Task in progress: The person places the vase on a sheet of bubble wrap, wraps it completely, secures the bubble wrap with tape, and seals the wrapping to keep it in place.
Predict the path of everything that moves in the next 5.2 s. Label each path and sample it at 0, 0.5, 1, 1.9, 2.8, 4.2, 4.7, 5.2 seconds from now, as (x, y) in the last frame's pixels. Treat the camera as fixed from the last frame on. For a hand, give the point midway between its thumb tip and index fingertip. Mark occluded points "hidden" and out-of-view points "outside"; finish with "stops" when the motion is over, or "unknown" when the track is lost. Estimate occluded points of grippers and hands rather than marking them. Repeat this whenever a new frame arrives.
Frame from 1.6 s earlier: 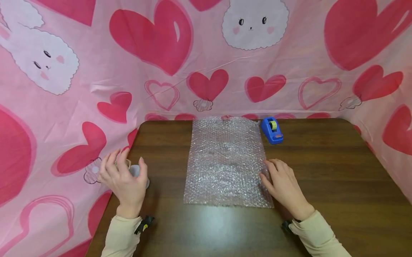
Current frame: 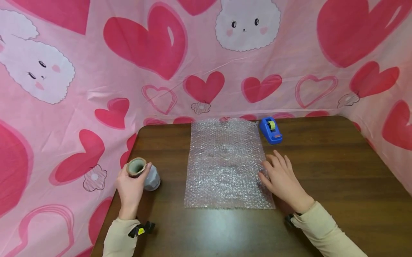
grey-blue ceramic vase: (147, 176) (174, 170) (205, 174) (219, 174) (222, 187) (226, 187) stops
left hand: (142, 165) (171, 159) (205, 161) (205, 162) (215, 185) (224, 185) stops
right hand: (262, 172) (250, 172) (229, 179) (226, 177) (230, 189) (230, 191) (229, 186) (232, 186)

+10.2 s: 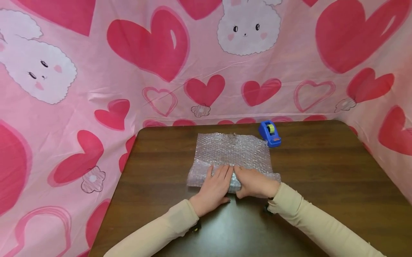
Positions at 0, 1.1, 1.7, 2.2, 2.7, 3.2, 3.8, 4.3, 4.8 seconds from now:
bubble wrap sheet: (233, 163) (233, 166) (233, 167) (232, 167) (233, 167) (232, 167) (231, 171) stops

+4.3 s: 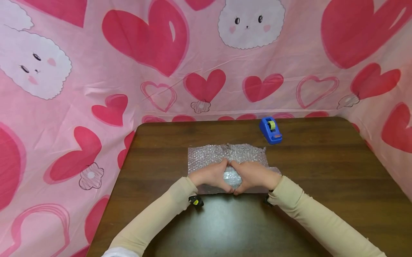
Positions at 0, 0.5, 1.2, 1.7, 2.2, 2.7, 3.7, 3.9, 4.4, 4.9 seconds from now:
grey-blue ceramic vase: (231, 176) (231, 176) (232, 176) (231, 176) (229, 179) (229, 176) (228, 172) (227, 172) (229, 170) (231, 167)
left hand: (232, 181) (231, 181) (231, 182) (230, 179) (231, 179) (230, 178) (230, 174) (230, 173) (230, 173) (230, 169)
right hand: (232, 181) (233, 183) (231, 180) (233, 176) (234, 180) (234, 178) (235, 178) (236, 175) (235, 173) (235, 168)

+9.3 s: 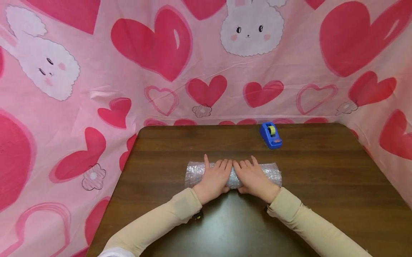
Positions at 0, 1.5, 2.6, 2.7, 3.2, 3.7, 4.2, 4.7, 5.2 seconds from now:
left hand: (231, 176) (235, 177) (233, 167) (233, 167) (233, 169) (227, 166) (235, 164) (235, 164) (232, 161)
right hand: (236, 179) (239, 179) (234, 170) (234, 169) (238, 163) (236, 160) (247, 149) (272, 138) (281, 136)

